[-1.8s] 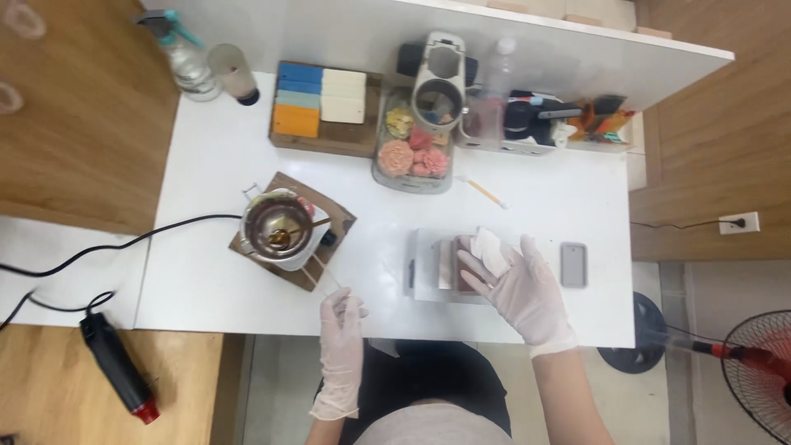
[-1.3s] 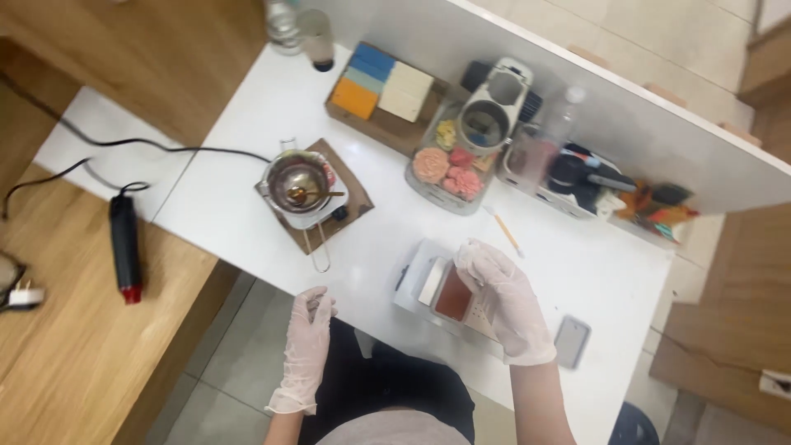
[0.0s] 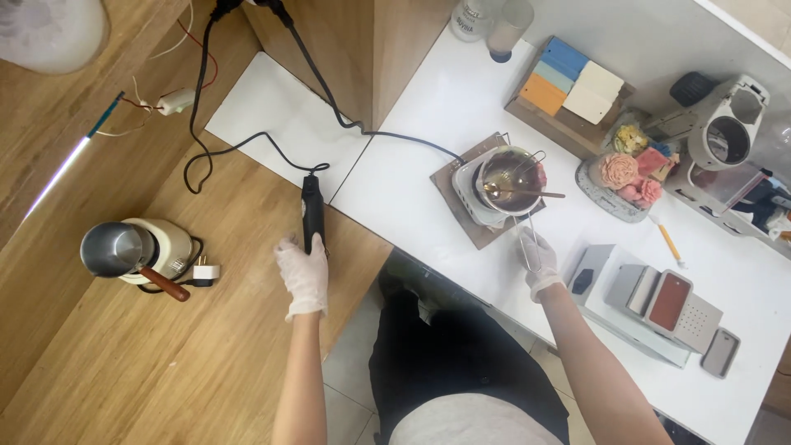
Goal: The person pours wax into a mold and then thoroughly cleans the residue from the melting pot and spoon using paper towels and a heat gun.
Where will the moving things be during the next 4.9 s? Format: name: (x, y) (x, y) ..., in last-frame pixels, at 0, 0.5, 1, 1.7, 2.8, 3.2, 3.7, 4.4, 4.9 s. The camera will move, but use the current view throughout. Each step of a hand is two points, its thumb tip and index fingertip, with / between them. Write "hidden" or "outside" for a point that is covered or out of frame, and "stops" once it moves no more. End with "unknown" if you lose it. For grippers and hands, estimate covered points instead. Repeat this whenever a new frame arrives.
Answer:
black heat gun with red nozzle: (313, 225) (325, 231) (422, 194) (510, 162) (489, 197) (523, 257) (527, 285) stops
long gold spoon: (524, 192) (524, 192) (524, 192) (529, 191) (501, 202) stops
left hand: (316, 236)/(290, 235) (329, 190)/(321, 191) (388, 171)/(378, 158) (500, 144)/(479, 129) (489, 193)/(461, 174) (531, 275)/(508, 249) (561, 346)/(564, 312) (561, 360)/(564, 315) (564, 357)/(567, 315)
right hand: (522, 235)/(522, 228) (558, 266)/(543, 260) (579, 200)/(563, 207) (557, 198)/(542, 198) (528, 243)/(512, 234) (541, 248)/(528, 240) (545, 261)/(512, 267) stops

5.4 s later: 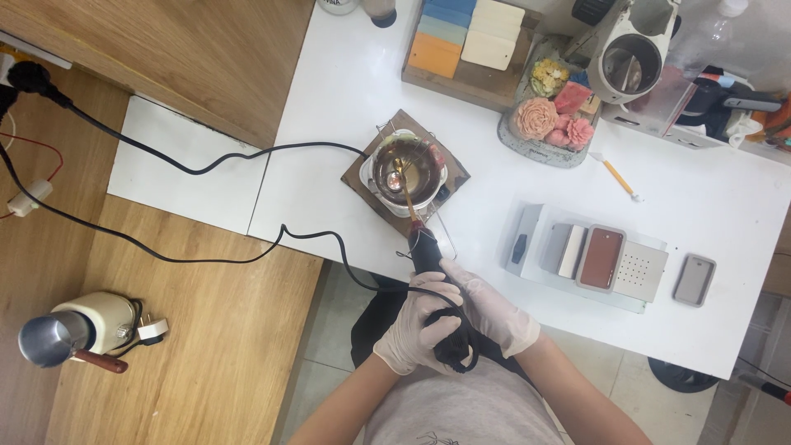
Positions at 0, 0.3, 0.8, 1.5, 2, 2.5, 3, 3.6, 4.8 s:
black heat gun with red nozzle: (435, 290) (435, 290) (436, 290) (435, 291) (435, 292) (435, 293) (434, 294) (433, 295) (380, 223)
left hand: (472, 360)/(458, 325) (474, 358)/(457, 325) (473, 360)/(458, 324) (474, 361)/(457, 325) (473, 362)/(457, 325) (472, 363)/(457, 326) (472, 362)/(456, 326) (470, 368)/(455, 327) (381, 238)/(356, 211)
right hand: (449, 260)/(424, 273) (450, 259)/(425, 272) (449, 259)/(424, 273) (450, 260)/(424, 274) (450, 261)/(425, 273) (450, 260)/(421, 274) (449, 261)/(421, 273) (447, 258)/(418, 272) (441, 246)/(421, 255)

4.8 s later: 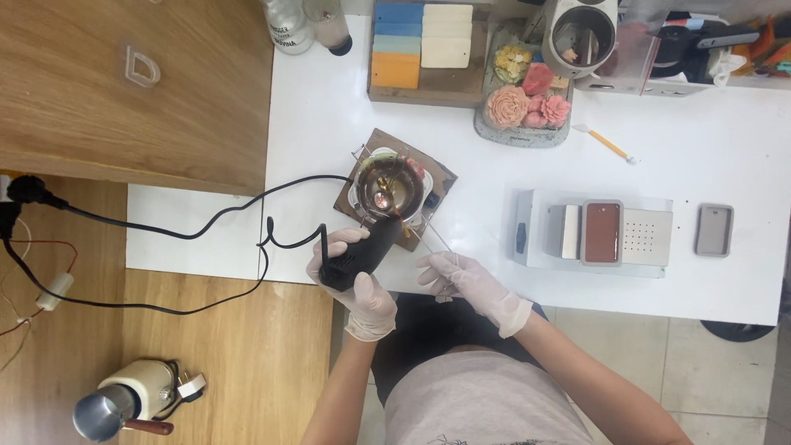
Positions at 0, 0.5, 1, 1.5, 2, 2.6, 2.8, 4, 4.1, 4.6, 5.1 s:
black heat gun with red nozzle: (362, 253) (362, 235) (357, 225) (361, 231) (357, 222) (348, 238) (340, 245) (346, 224) (347, 225) (354, 212) (324, 208)
left hand: (365, 268)/(337, 247) (359, 253)/(334, 232) (348, 242)/(326, 221) (353, 250)/(332, 229) (347, 241)/(329, 219) (342, 256)/(322, 233) (335, 263)/(315, 240) (350, 233)/(325, 212) (349, 234)/(325, 213) (357, 220)/(331, 199) (307, 213)/(286, 191)
right hand: (436, 257)/(420, 268) (429, 263)/(427, 262) (422, 263)/(426, 259) (416, 256)/(422, 249) (413, 254)/(422, 249) (411, 246)/(421, 233) (408, 240)/(417, 226) (443, 242)/(446, 250) (448, 243)/(451, 251) (460, 242)/(463, 249) (465, 240)/(468, 247)

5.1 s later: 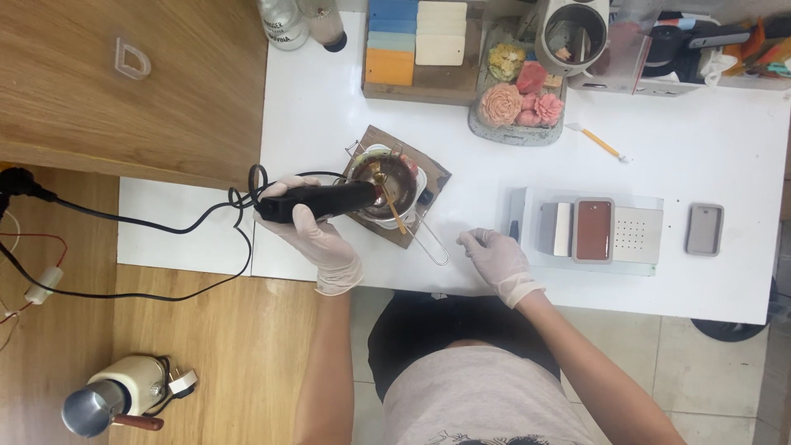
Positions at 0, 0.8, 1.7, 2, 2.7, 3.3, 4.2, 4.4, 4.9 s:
black heat gun with red nozzle: (319, 201) (268, 254) (294, 249) stops
long gold spoon: (391, 204) (391, 204) (391, 204) (391, 204) (385, 201) (385, 199) (395, 192) (409, 201) (393, 196)
white paper towel: hidden hidden hidden (428, 212) (427, 215) (447, 212) (408, 216) (415, 187) (402, 199)
left hand: (302, 206)/(281, 184) (197, 244)/(209, 239) (248, 225)/(258, 240) (246, 234)/(265, 246) (386, 225)/(406, 236) (400, 221)/(407, 229) (411, 236)/(416, 242) (420, 241)/(424, 243) (419, 238)/(422, 241)
right hand: (462, 237)/(465, 243) (661, 128)/(647, 129) (579, 153)/(573, 153) (438, 214)/(437, 203) (407, 210)/(415, 210) (445, 213)/(457, 222) (410, 215)/(406, 217) (416, 191)/(412, 193) (407, 198)/(403, 196)

